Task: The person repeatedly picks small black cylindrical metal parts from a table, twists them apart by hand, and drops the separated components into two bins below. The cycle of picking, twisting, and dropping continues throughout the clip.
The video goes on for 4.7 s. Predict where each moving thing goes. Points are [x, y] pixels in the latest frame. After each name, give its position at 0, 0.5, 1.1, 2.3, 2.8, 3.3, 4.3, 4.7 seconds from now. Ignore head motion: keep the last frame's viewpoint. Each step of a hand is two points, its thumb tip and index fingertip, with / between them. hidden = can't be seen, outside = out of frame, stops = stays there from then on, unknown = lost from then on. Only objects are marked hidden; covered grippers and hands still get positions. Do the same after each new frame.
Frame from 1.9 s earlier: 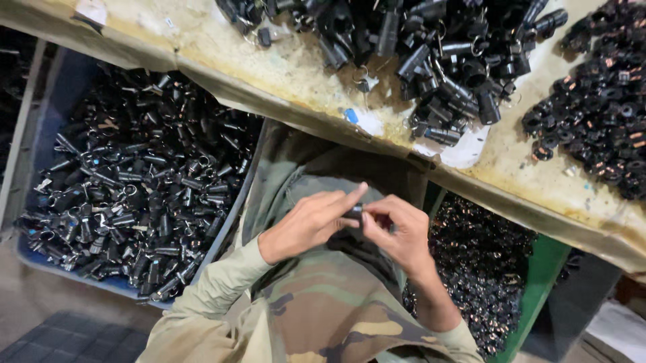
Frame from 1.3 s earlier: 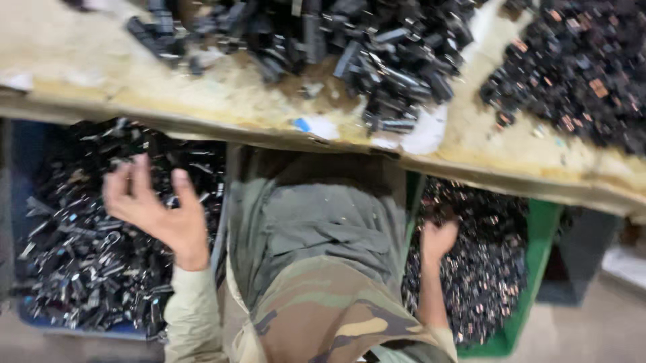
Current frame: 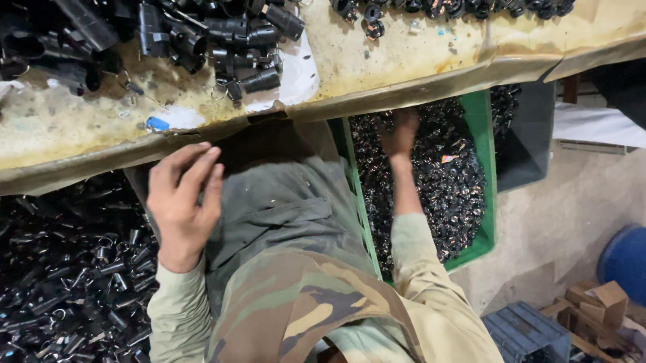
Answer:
handful of small black contact discs: hidden hidden [378, 126] [339, 172] [326, 173] [305, 186] [295, 168] [306, 191]
left hand: [216, 167]/[213, 151] [263, 169]/[265, 146] [283, 22]/outside [137, 16]/outside [284, 216]/[282, 173] [271, 209]/[250, 168] [213, 206]/[195, 183] [165, 143]/[137, 115]
right hand: [372, 112]/[396, 84] [340, 114]/[356, 89] [398, 94]/[380, 96] [349, 159]/[333, 160] [310, 185]/[313, 171] [289, 187]/[285, 176] [285, 176]/[278, 165] [314, 197]/[297, 190]

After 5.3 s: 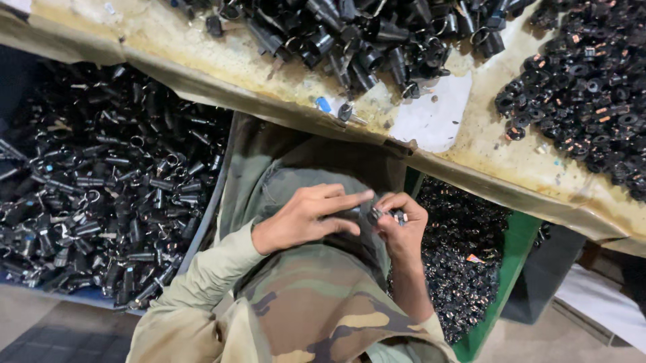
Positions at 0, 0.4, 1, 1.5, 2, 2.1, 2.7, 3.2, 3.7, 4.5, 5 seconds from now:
black lock barrel: [265, 37] [265, 37] [265, 37] [253, 39] [334, 201] [338, 207] hidden hidden hidden hidden hidden
black lock barrel: outside outside outside outside outside outside outside [154, 2] [336, 177] [336, 215] hidden
handful of small black contact discs: [392, 216] [372, 215] [368, 205] [369, 216] [367, 203] [370, 209] [374, 221] [377, 220] [365, 214] [368, 219] [369, 222]
left hand: [351, 232]/[366, 193] [336, 222]/[345, 181] [226, 118]/[224, 102] [265, 72]/[271, 37] [335, 217]/[351, 175] [333, 217]/[346, 175] [233, 152]/[221, 131] [156, 22]/outside [331, 196]/[348, 163] [334, 231]/[348, 189] [214, 139]/[208, 122]
right hand: [374, 216]/[379, 211] [354, 209]/[357, 203] [371, 208]/[366, 193] [377, 216]/[364, 204] [349, 206]/[352, 197] [350, 207]/[350, 200] [378, 198]/[358, 194] [392, 194]/[362, 193] [371, 214]/[364, 201] [348, 218]/[349, 211] [355, 223]/[352, 209]

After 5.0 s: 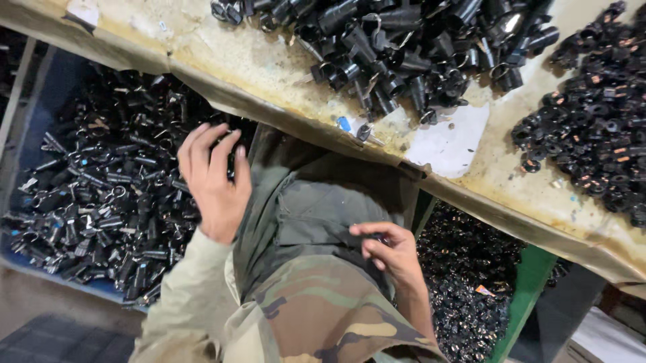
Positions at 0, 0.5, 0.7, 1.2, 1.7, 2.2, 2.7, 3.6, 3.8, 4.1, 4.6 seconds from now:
black lock barrel: [225, 11] [211, 1] [295, 173] [354, 228] [273, 174] hidden hidden hidden hidden hidden hidden
black lock barrel: hidden hidden hidden hidden hidden hidden [311, 193] [338, 228] [265, 174] hidden hidden
handful of small black contact discs: [378, 242] [384, 230] [374, 230] [389, 235] [367, 224] [370, 234] [357, 228] hidden hidden hidden hidden
left hand: [239, 149]/[236, 132] [238, 1]/outside [308, 186]/[309, 157] [348, 237]/[368, 196] [288, 173]/[281, 156] [274, 10]/outside [310, 201]/[317, 182] [339, 239]/[357, 210] [284, 178]/[275, 151] [258, 152]/[252, 132] [295, 166]/[297, 150]
right hand: [365, 241]/[363, 227] [385, 234]/[382, 212] [379, 234]/[382, 210] [369, 228]/[372, 222] [372, 237]/[363, 219] [373, 230]/[364, 221] [358, 231]/[359, 224] [351, 228]/[347, 230] [420, 216]/[422, 210] [421, 220]/[430, 219] [410, 216]/[415, 208]

